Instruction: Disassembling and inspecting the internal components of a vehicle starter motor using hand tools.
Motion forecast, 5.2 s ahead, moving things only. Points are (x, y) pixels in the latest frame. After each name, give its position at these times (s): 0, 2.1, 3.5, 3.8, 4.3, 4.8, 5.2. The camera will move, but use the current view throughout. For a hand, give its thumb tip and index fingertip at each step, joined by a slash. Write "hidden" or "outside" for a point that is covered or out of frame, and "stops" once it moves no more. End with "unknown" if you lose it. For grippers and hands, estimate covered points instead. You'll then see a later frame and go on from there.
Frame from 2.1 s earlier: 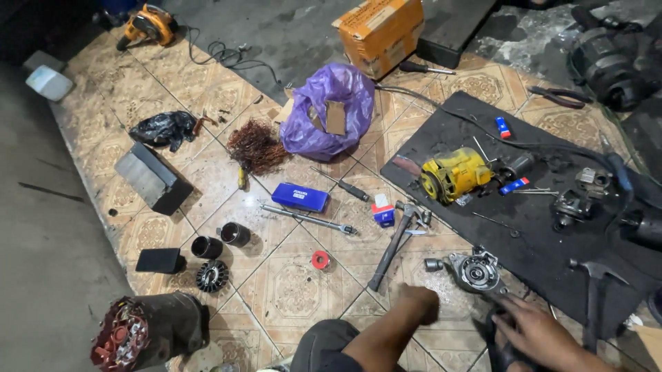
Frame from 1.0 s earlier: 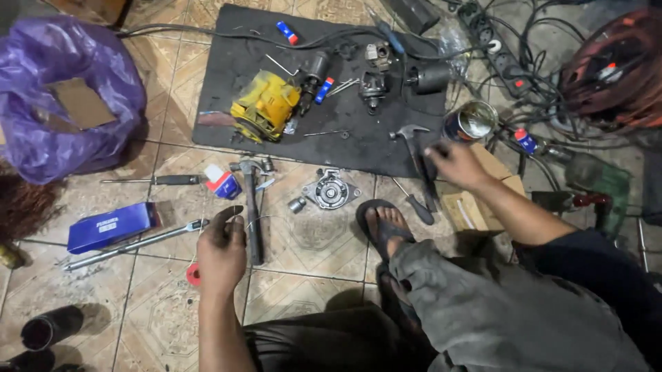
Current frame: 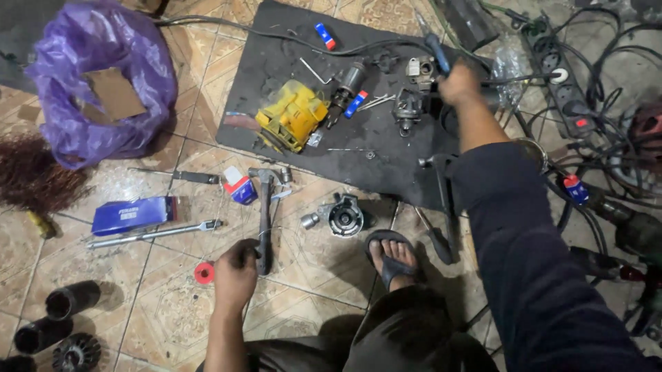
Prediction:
blue-handled soldering iron: (434, 46) (470, 284) (352, 244) stops
left hand: (247, 255)/(259, 248) (283, 242)/(283, 235) (306, 260)/(305, 266) stops
right hand: (438, 78)/(456, 70) (516, 259)/(493, 220) (381, 253)/(386, 232) (383, 255)/(387, 235) (380, 251)/(382, 230) stops

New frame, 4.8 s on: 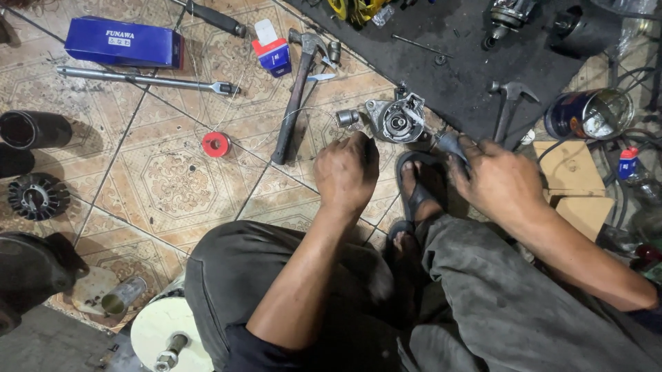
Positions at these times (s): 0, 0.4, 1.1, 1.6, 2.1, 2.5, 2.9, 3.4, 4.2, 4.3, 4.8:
left hand: (371, 149)/(364, 155) (371, 148)/(364, 155) (369, 147)/(364, 152) (369, 147)/(364, 153) (371, 145)/(367, 151) (372, 143)/(368, 150) (399, 151)/(384, 92) (408, 146)/(378, 106) (347, 144)/(360, 116) (342, 148)/(354, 132) (368, 161)/(359, 171)

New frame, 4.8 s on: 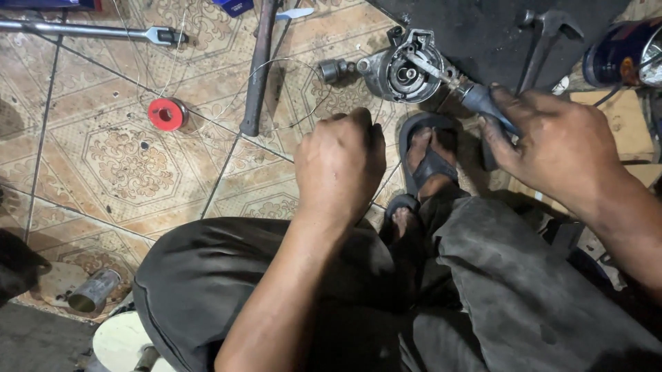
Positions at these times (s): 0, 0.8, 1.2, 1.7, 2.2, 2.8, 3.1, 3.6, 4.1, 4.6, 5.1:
left hand: (370, 132)/(359, 145) (391, 122)/(366, 139) (392, 118)/(368, 139) (377, 124)/(368, 122) (380, 115)/(373, 134) (374, 126)/(370, 135) (377, 127)/(377, 131) (375, 127)/(377, 134) (353, 107)/(362, 45) (415, 120)/(378, 63) (415, 104)/(388, 60)
right hand: (486, 125)/(498, 90) (489, 126)/(499, 88) (486, 123)/(499, 87) (489, 125)/(497, 84) (485, 116)/(493, 94) (486, 116)/(488, 92) (486, 118)/(490, 85) (486, 118)/(488, 82) (482, 119)/(485, 92) (480, 118)/(485, 104) (486, 117)/(487, 88)

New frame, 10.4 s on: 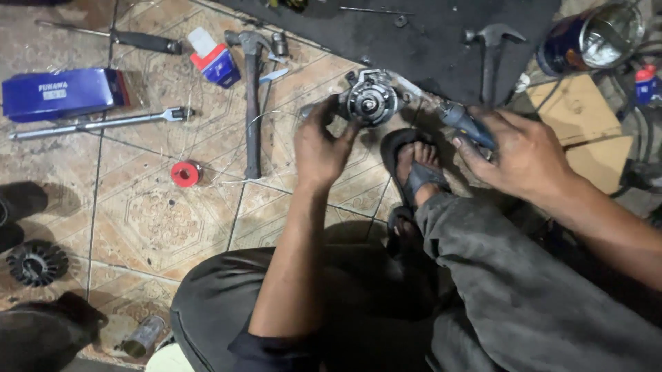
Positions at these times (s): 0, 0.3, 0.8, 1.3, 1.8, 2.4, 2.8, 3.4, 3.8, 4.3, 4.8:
blue-handled soldering iron: (455, 116) (491, 106) (499, 101) (531, 91) (520, 55) (497, 62) (496, 74) (498, 55) stops
silver starter motor housing: (370, 100) (373, 98) (365, 99) (364, 98) (364, 98) (371, 99) (371, 103) (369, 102) (370, 99) (367, 101) (383, 110)
left hand: (362, 119)/(338, 93) (349, 112)/(326, 92) (336, 119)/(324, 103) (337, 119)/(326, 108) (335, 120)/(324, 107) (338, 117)/(326, 104) (342, 118)/(329, 97) (328, 127)/(314, 108) (355, 127)/(325, 109) (351, 120)/(326, 106) (335, 94)/(329, 102)
right hand: (459, 144)/(472, 106) (475, 148)/(478, 119) (476, 148)/(477, 122) (480, 139)/(485, 112) (475, 86)/(476, 92) (465, 93)/(490, 84) (458, 100)/(488, 80) (460, 87)/(467, 65) (406, 122)/(415, 93) (378, 132)/(374, 62) (381, 147)/(396, 66)

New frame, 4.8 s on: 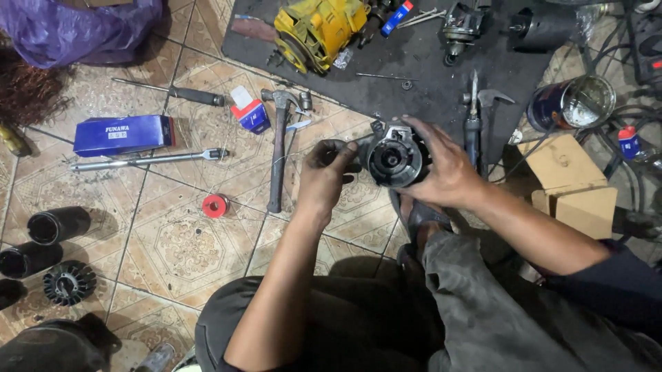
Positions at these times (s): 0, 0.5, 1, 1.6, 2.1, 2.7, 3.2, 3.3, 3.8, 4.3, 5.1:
silver starter motor housing: (394, 157) (408, 164) (439, 163) (452, 172) (452, 176) (443, 178) (438, 175) (438, 174) (434, 175) (444, 162) (459, 128)
left hand: (356, 143)/(350, 149) (366, 154)/(359, 155) (373, 172)/(374, 153) (376, 183)/(380, 157) (381, 189)/(380, 152) (381, 186)/(378, 149) (387, 188)/(384, 155) (389, 188)/(388, 156) (387, 186)/(381, 155) (368, 167)/(392, 162) (409, 181)/(412, 161)
right hand: (392, 187)/(405, 123) (406, 197)/(424, 121) (427, 208)/(470, 109) (436, 215)/(487, 110) (429, 217)/(490, 119) (423, 207)/(481, 124) (420, 207)/(477, 126) (419, 207)/(482, 128) (412, 206)/(471, 127) (432, 209)/(480, 110) (468, 162)/(473, 104)

